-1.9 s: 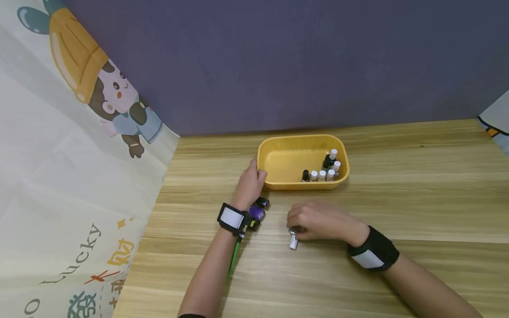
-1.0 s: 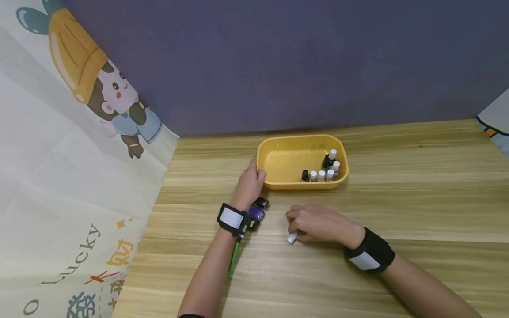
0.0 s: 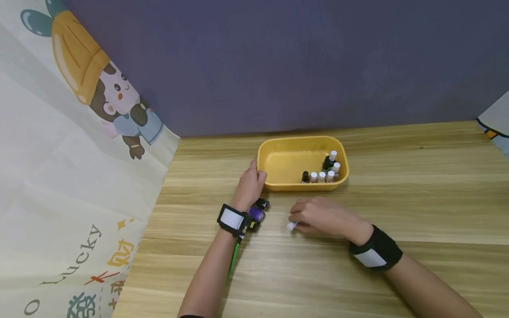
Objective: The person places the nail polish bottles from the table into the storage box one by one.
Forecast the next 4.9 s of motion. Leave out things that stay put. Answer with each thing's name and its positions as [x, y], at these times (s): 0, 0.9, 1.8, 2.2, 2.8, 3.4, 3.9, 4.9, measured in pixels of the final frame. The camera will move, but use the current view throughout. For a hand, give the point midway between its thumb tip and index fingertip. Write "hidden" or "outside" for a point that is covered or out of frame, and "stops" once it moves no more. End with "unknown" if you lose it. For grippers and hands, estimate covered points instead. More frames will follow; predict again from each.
glittery nail polish bottle with white cap: [293, 226] [292, 217] [291, 210] [293, 206] [296, 203] [299, 200] [300, 198] [305, 189]
right hand: [296, 228] [295, 218] [297, 208] [299, 206] [302, 203] [305, 201] [307, 199] [310, 191]

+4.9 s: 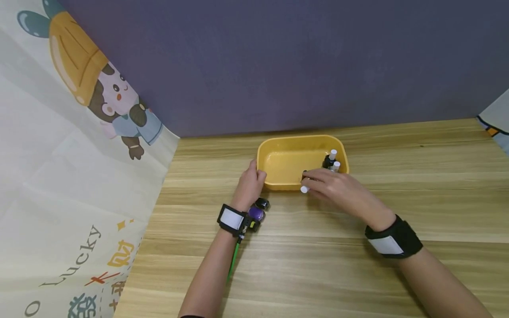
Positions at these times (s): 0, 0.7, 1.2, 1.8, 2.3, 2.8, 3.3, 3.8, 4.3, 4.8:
glittery nail polish bottle with white cap: [305, 188] [313, 173] [319, 165] [325, 161] [323, 161] [322, 164] stops
right hand: [310, 190] [316, 174] [322, 165] [327, 161] [326, 159] [325, 164] stops

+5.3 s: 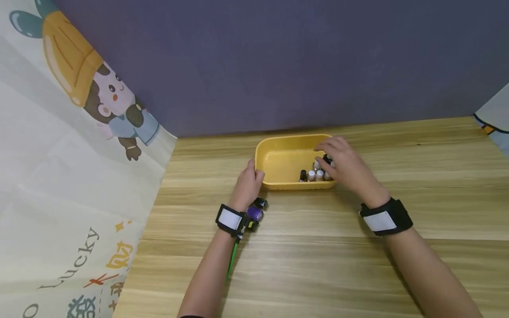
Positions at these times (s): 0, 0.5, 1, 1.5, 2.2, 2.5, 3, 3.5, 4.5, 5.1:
black nail polish bottle with white cap: [261, 203] [261, 203] [261, 203] [261, 203] [261, 203] [261, 204] [262, 206] [267, 210] [276, 213] [276, 209]
right hand: [319, 155] [297, 166] [278, 170] [274, 194] [270, 210] [265, 209] [265, 208] [270, 210] [280, 214] [282, 213]

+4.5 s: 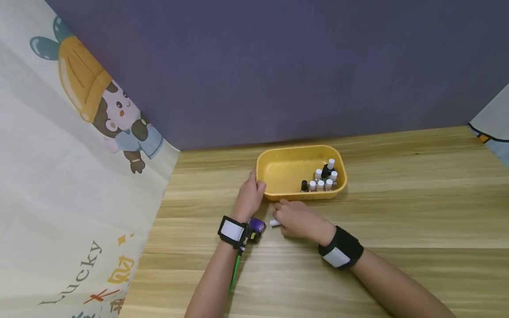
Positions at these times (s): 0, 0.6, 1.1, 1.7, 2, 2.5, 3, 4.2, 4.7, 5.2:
black nail polish bottle with white cap: [278, 223] [278, 219] [280, 216] [281, 212] [280, 209] [282, 206] [284, 200] [284, 194] [285, 191] [286, 187]
right hand: [282, 224] [283, 221] [286, 219] [285, 215] [284, 212] [285, 209] [287, 204] [287, 199] [286, 195] [285, 190]

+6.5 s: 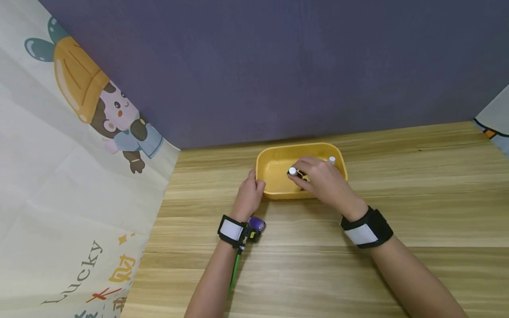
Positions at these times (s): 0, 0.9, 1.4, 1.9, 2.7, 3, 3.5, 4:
black nail polish bottle with white cap: [294, 173] [307, 161] [308, 162] [308, 164] [307, 165] [306, 166] [306, 174] [306, 174]
right hand: [294, 176] [307, 166] stops

